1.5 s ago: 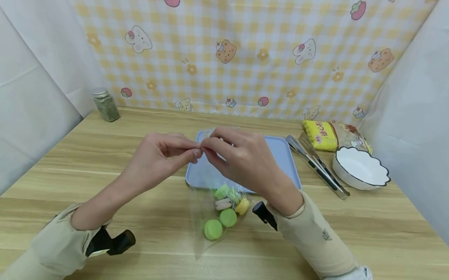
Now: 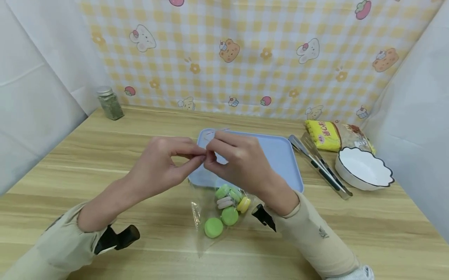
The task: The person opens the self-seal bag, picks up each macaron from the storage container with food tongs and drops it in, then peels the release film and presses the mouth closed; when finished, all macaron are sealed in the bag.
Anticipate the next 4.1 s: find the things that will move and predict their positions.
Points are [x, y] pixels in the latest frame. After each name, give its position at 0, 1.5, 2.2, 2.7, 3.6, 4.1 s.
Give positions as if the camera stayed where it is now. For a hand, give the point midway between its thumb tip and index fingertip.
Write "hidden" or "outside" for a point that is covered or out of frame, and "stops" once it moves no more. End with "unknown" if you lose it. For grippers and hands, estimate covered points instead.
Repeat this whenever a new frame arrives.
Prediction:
right hand: [210, 155] [221, 145] [218, 146] [220, 144] [227, 142] [229, 141]

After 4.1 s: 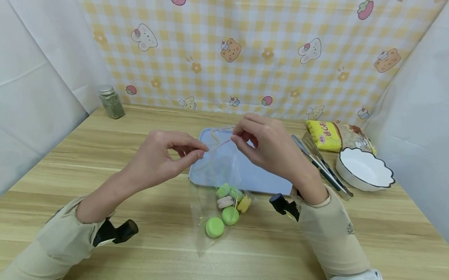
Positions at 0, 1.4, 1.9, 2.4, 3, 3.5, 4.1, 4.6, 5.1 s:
thin clear release film strip: [222, 143] [226, 143] [226, 143] [228, 142] [230, 141] [233, 140] [235, 138] stops
right hand: [231, 140] [236, 139] [237, 138] [239, 136] [242, 135] [244, 133] [247, 132] stops

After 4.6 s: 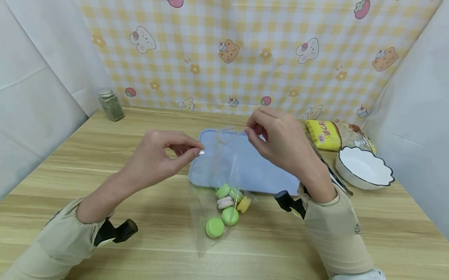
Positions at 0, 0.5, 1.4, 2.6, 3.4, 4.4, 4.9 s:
thin clear release film strip: [234, 137] [234, 136] [240, 133] [247, 131] [250, 130] [253, 130] [254, 129]
right hand: [245, 131] [246, 131] [255, 126] [263, 123] [268, 122] [272, 120] [274, 119]

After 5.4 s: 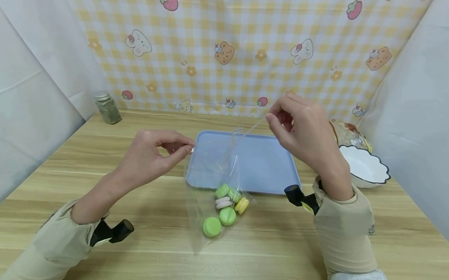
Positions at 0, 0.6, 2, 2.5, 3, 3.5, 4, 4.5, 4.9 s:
thin clear release film strip: [252, 128] [254, 128] [262, 122] [264, 121] [263, 121] [265, 120] [267, 119] [269, 118] [272, 117]
right hand: [270, 118] [275, 115] [282, 109] [284, 106] [284, 104] [286, 104] [288, 102] [291, 101] [297, 99]

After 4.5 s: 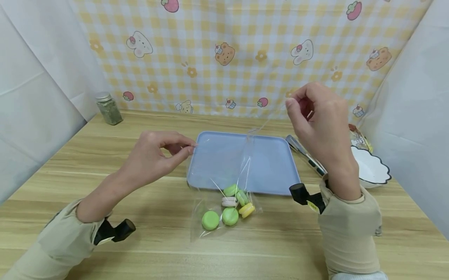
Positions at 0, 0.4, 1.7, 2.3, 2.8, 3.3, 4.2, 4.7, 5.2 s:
thin clear release film strip: [269, 118] [272, 117] [291, 112] [297, 111] [304, 109] [315, 107] [322, 107] [327, 107] [332, 107]
left hand: [191, 150] [189, 148] [184, 142] [182, 140] stops
right hand: [291, 101] [297, 99] [332, 88] [342, 85] [351, 84] [364, 80] [377, 81] unknown

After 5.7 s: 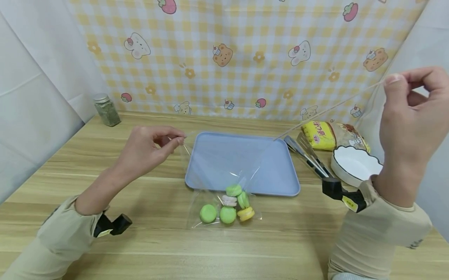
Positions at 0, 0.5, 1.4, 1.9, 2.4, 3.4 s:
clear self-seal bag with macarons: [225, 180] [225, 180] [226, 180] [220, 183] [218, 184] [216, 183]
thin clear release film strip: [331, 107] [332, 107] [336, 107] [322, 106] [308, 104] hidden
right hand: [398, 73] [399, 72] [408, 71] unknown

